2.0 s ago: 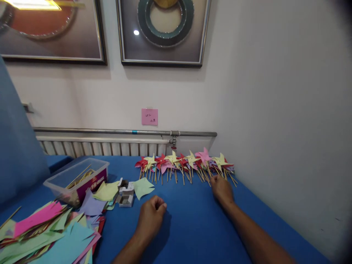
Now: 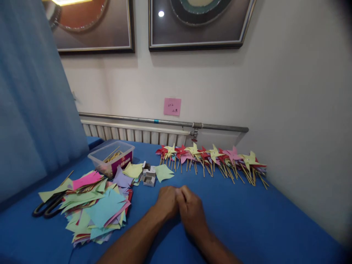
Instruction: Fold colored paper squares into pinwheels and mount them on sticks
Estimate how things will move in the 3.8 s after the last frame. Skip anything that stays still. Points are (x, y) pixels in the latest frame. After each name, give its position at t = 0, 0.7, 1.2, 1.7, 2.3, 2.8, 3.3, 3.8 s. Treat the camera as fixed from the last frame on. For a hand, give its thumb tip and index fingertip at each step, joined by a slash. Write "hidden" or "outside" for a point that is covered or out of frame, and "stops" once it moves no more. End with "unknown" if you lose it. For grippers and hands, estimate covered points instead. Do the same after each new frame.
pink paper square: (117, 213) (115, 207) (113, 202) (138, 182) (179, 187) (179, 189) (183, 188) (183, 188)
left hand: (185, 197)/(182, 202) (120, 211)/(123, 211) (105, 198)/(105, 197) (142, 171)/(137, 174) (176, 176)/(173, 179) (175, 176)/(174, 178) (175, 184)/(181, 187) (176, 183)/(182, 186)
right hand: (176, 188)/(179, 201) (179, 183)/(182, 196) (179, 183)/(182, 196) (178, 183)/(179, 195) (183, 179)/(178, 177) (180, 181)/(177, 182) (185, 179)/(182, 182) (182, 183)/(180, 181)

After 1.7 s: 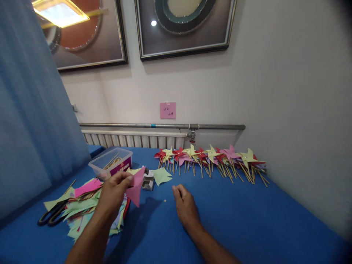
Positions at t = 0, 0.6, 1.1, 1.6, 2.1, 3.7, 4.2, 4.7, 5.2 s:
pink paper square: (135, 186) (178, 189) (178, 192) (181, 190) stops
left hand: (135, 175)/(132, 178) (172, 179)/(169, 181) (170, 178)/(170, 181) (171, 186)/(177, 189) (172, 185)/(178, 188) (175, 181)/(173, 183) (171, 180)/(172, 182) (170, 184)/(178, 186) (172, 183)/(177, 187)
right hand: (173, 185)/(175, 197) (178, 181)/(174, 180) (176, 183)/(174, 184) (180, 181)/(178, 184) (177, 185)/(176, 183) unknown

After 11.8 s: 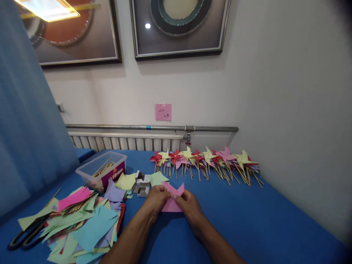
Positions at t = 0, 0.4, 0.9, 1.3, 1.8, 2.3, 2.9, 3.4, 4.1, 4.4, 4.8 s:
pink paper square: (173, 197) (174, 198) (175, 198) (177, 196) (179, 193) (181, 191) (180, 192) (183, 190) (178, 191) stops
left hand: (173, 194)/(171, 193) (175, 195)/(171, 194) (174, 192)/(170, 195) (175, 194)/(171, 191) (182, 199)/(178, 189) (179, 195)/(174, 185) (177, 191)/(177, 197) (176, 197)/(180, 194) (174, 194)/(173, 198) (173, 194)/(172, 198) (172, 195)/(170, 199)
right hand: (171, 193)/(170, 192) (173, 193)/(171, 191) (175, 194)/(173, 192) (176, 193)/(174, 190) (177, 191)/(175, 190) (178, 190)/(178, 190) (178, 189)/(177, 186) (179, 189)/(179, 188) (175, 192)/(174, 189) stops

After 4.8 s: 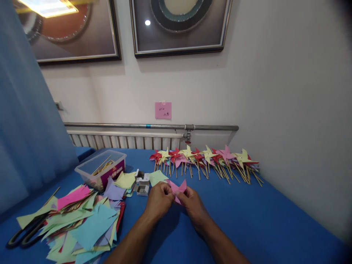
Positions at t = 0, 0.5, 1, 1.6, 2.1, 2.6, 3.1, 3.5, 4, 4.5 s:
left hand: (172, 193)/(170, 197) (171, 185)/(169, 189) (176, 193)/(170, 194) (167, 194)/(166, 195) (161, 206)/(165, 210) (159, 204)/(162, 207) (161, 201)/(161, 206) (161, 199)/(161, 203) (161, 204)/(163, 206) (160, 202)/(162, 207)

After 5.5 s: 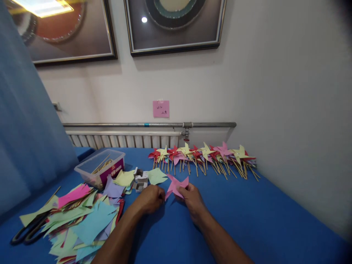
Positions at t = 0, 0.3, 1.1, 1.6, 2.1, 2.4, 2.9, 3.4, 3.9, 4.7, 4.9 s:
left hand: (159, 201)/(164, 205) (160, 200)/(162, 204) (160, 197)/(163, 200) (160, 188)/(161, 191) (171, 184)/(169, 189) (175, 185)/(172, 190) (173, 185)/(171, 191) stops

